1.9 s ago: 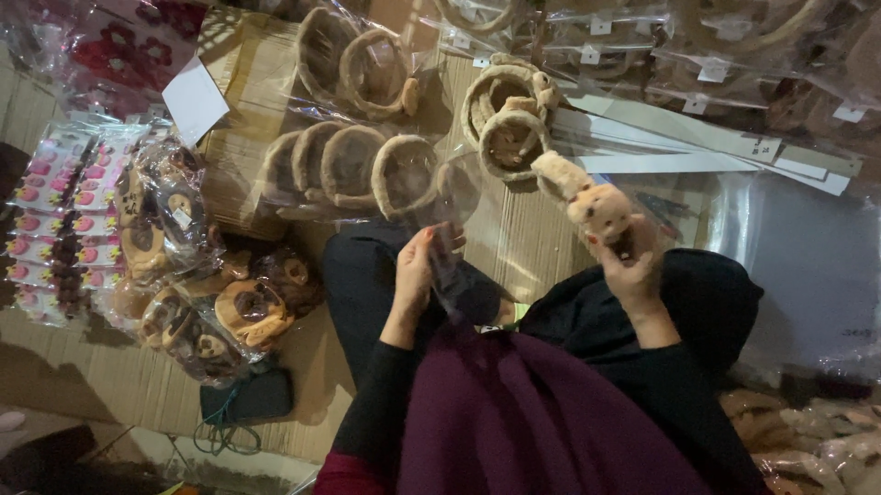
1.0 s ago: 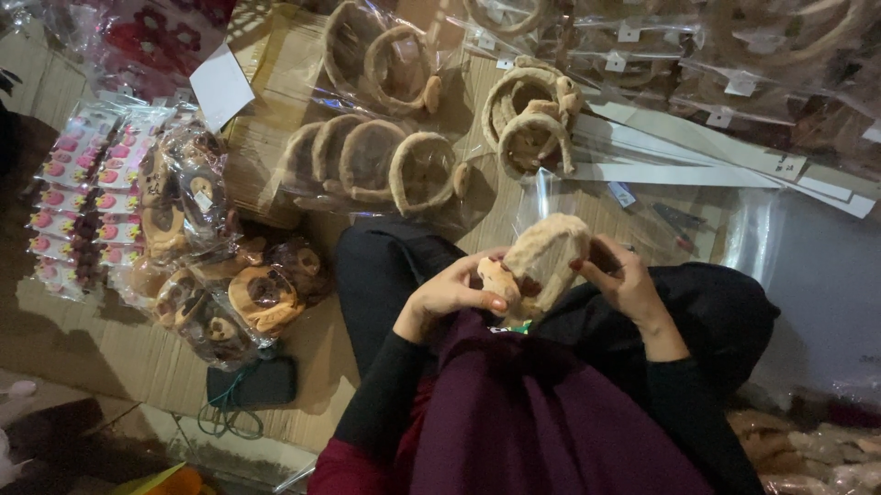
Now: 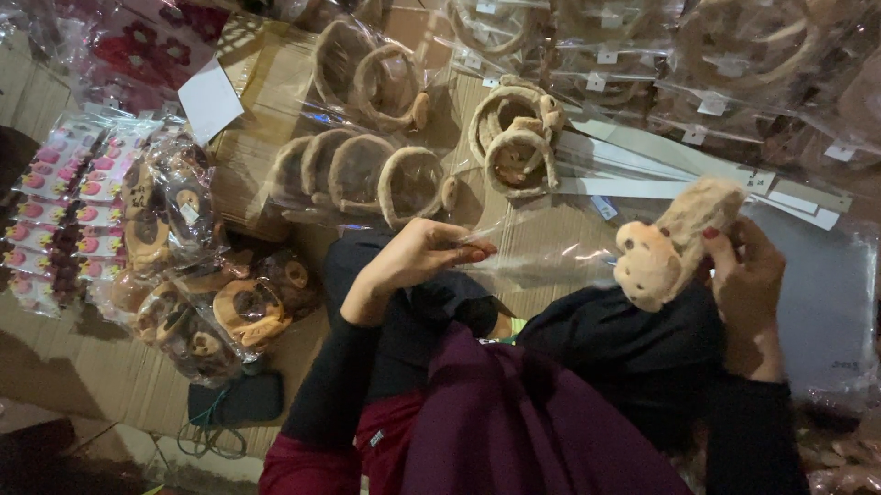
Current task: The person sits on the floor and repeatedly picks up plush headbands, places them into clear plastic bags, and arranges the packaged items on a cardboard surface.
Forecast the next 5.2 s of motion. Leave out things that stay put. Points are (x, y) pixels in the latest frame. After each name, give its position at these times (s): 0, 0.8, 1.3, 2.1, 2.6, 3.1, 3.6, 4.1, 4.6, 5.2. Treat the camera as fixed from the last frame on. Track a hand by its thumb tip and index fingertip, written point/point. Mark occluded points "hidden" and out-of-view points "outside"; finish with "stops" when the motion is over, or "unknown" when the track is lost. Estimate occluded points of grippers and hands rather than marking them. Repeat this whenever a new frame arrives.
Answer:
tan plush animal headband: (677, 245) (622, 234) (594, 248) (560, 306) (578, 287) (567, 295) (564, 299) (568, 302) (569, 297) (556, 304)
clear plastic bag: (540, 254) (592, 255) (581, 258) (583, 305) (579, 296) (580, 301) (588, 311) (585, 311) (582, 307) (588, 313)
left hand: (482, 257)/(494, 251) (535, 295)/(541, 260) (533, 277)/(539, 252) (572, 289)/(589, 242) (432, 236)/(530, 237) (486, 257)/(536, 256) (516, 271)/(538, 244) (527, 278)/(538, 257) (516, 273)/(527, 268) (537, 288)/(534, 280)
right hand: (708, 233)/(710, 243) (687, 217)/(688, 192) (652, 237)/(646, 219) (620, 305)/(601, 274) (636, 292)/(617, 270) (612, 304)/(599, 276) (623, 307)/(616, 267) (628, 305)/(625, 266) (622, 307)/(621, 262) (606, 313)/(611, 271)

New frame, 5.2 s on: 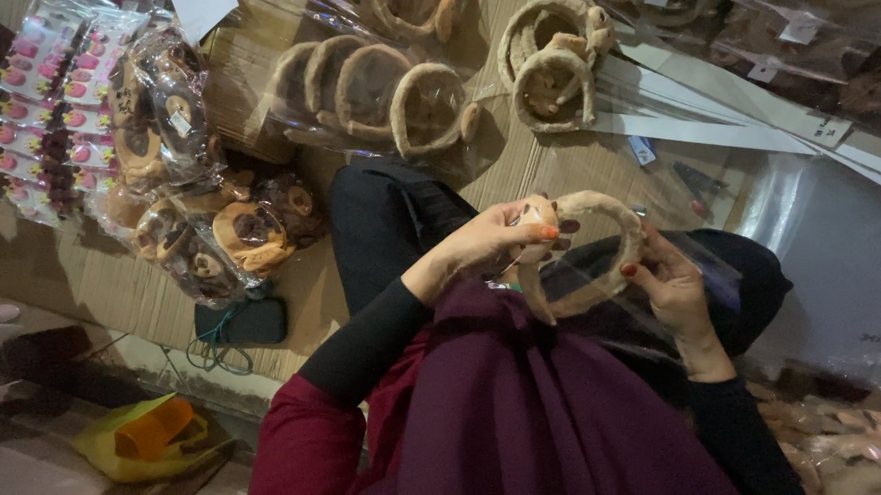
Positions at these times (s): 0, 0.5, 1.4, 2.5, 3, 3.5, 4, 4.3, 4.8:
tan plush animal headband: (578, 256) (573, 257) (570, 190) (559, 251) (551, 257) (546, 231) outside outside outside
clear plastic bag: (613, 268) (603, 263) (572, 188) (566, 245) (553, 257) (549, 231) outside outside outside
clear plastic bag: hidden hidden hidden hidden hidden hidden (691, 171) (682, 169) (657, 168)
left hand: (561, 237)/(559, 228) (552, 231)/(548, 226) (511, 202)/(515, 202) (522, 213)/(548, 210) (503, 183)/(535, 175) (482, 159)/(506, 163) (380, 20)/outside (394, 12)/outside (440, 100)/(441, 56)
right hand: (630, 269)/(643, 224) (626, 266)/(636, 225) (658, 211)/(652, 195) (653, 247)/(639, 216) (644, 224)/(634, 203) (672, 193)/(660, 175) (720, 210)/(712, 190) (718, 205)/(709, 186) (698, 197)/(702, 181)

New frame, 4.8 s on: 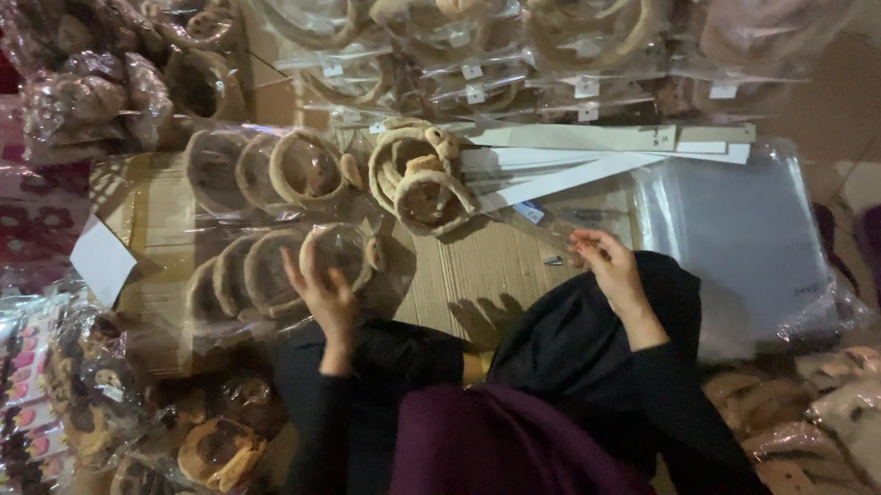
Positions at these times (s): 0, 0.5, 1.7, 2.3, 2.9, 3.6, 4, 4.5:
tan plush animal headband: (432, 202) (432, 202) (432, 202) (428, 203) (474, 208) (483, 289) (457, 334) (467, 364)
clear plastic bag: (540, 234) (585, 231) (448, 397) (335, 362) (337, 325) (410, 302) (416, 310) (452, 380)
left hand: (327, 269)/(307, 243) (388, 342)/(375, 319) (449, 398)/(380, 389) (316, 380)/(308, 375) (304, 360)/(331, 342) (401, 342)/(389, 307) (411, 348)/(386, 309) (419, 399)/(432, 372)
right hand: (583, 245)/(580, 229) (603, 209)/(614, 206) (498, 405)/(476, 409) (442, 243)/(446, 224) (512, 228)/(502, 212) (532, 315)/(526, 311) (517, 353)/(515, 343) (521, 349)/(500, 317)

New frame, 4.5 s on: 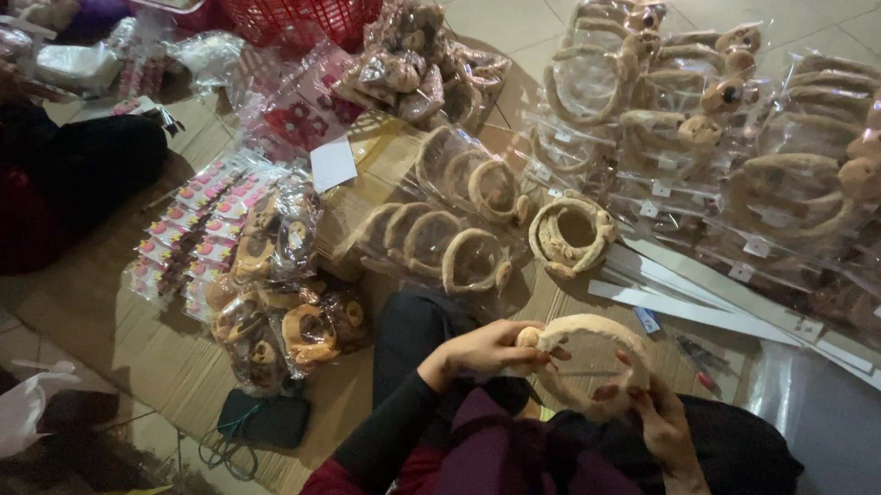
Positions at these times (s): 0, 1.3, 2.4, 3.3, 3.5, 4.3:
tan plush animal headband: (585, 364) (596, 353) (595, 352) (619, 356) (648, 343) (650, 349)
clear plastic bag: (578, 360) (586, 337) (584, 340) (578, 336) (546, 308) (491, 301)
left hand: (546, 357)/(560, 349) (554, 313)/(558, 319) (564, 355)/(562, 353) (549, 325)/(557, 321) (522, 303)/(491, 258) (491, 317)/(451, 261)
right hand: (629, 387)/(617, 356) (661, 357)/(657, 332) (635, 333)/(633, 303) (669, 315)/(648, 302) (714, 301)/(691, 287) (724, 313)/(708, 302)

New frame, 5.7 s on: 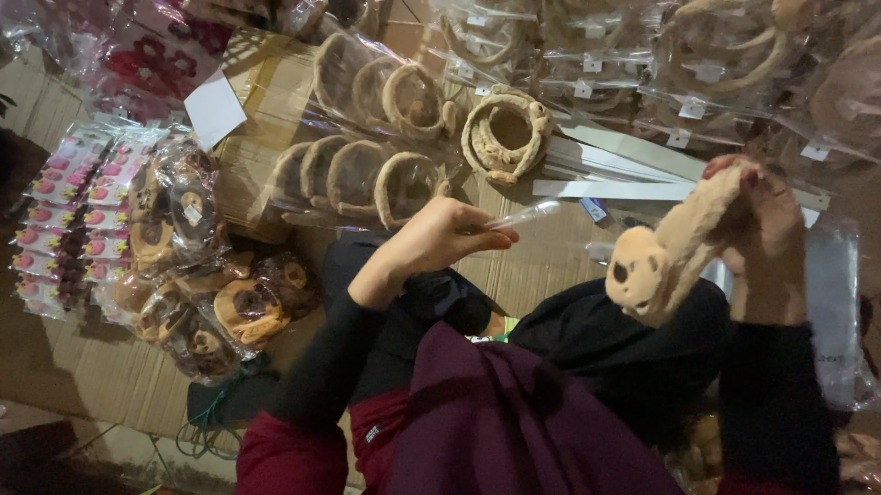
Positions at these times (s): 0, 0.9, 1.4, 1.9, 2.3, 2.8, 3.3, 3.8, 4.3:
tan plush animal headband: (674, 247) (602, 250) (568, 258) (569, 269) (566, 283) (550, 265) (550, 286) (579, 258) (577, 259)
clear plastic bag: (544, 241) (588, 260) (559, 267) (562, 265) (563, 276) (550, 265) (550, 281) (591, 261) (590, 253)
left hand: (508, 244)/(513, 240) (560, 276)/(550, 250) (552, 235)/(562, 227) (552, 210)/(575, 219) (564, 246)/(587, 229) (551, 246)/(555, 223) (572, 250)/(574, 223) (421, 168)/(457, 156) (511, 263)/(529, 249)
right hand: (748, 174)/(712, 175) (628, 187)/(620, 191) (623, 220)/(601, 197) (617, 254)/(615, 222) (607, 262)/(611, 253) (601, 259)/(603, 239) (597, 276)/(588, 249) (629, 261)/(624, 239) (636, 254)/(626, 240)

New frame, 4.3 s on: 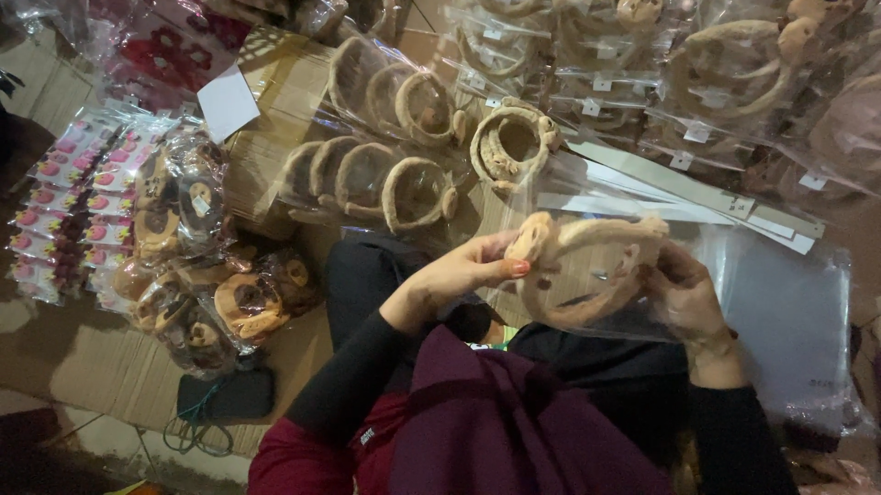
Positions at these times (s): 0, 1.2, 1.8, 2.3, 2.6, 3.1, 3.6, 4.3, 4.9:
tan plush animal headband: (585, 269) (569, 284) (572, 289) (567, 290) (571, 291) (568, 277) (549, 254) (550, 229) (554, 289)
clear plastic bag: (599, 264) (585, 284) (586, 292) (582, 293) (586, 291) (579, 277) (573, 259) (565, 222) (560, 270)
left hand: (524, 269)/(541, 256) (525, 252)/(535, 257) (546, 275)/(542, 256) (541, 287)/(537, 262) (549, 294)/(547, 272) (540, 275)/(541, 265) (508, 253)/(521, 245) (513, 253)/(525, 235) (531, 253)/(523, 226)
right hand: (642, 268)/(632, 253) (631, 268)/(625, 239) (622, 245)/(622, 258) (633, 249)/(620, 256) (635, 254)/(625, 254) (628, 255)/(621, 233) (630, 265)/(622, 228) (617, 243)/(607, 218) (601, 263)/(591, 242)

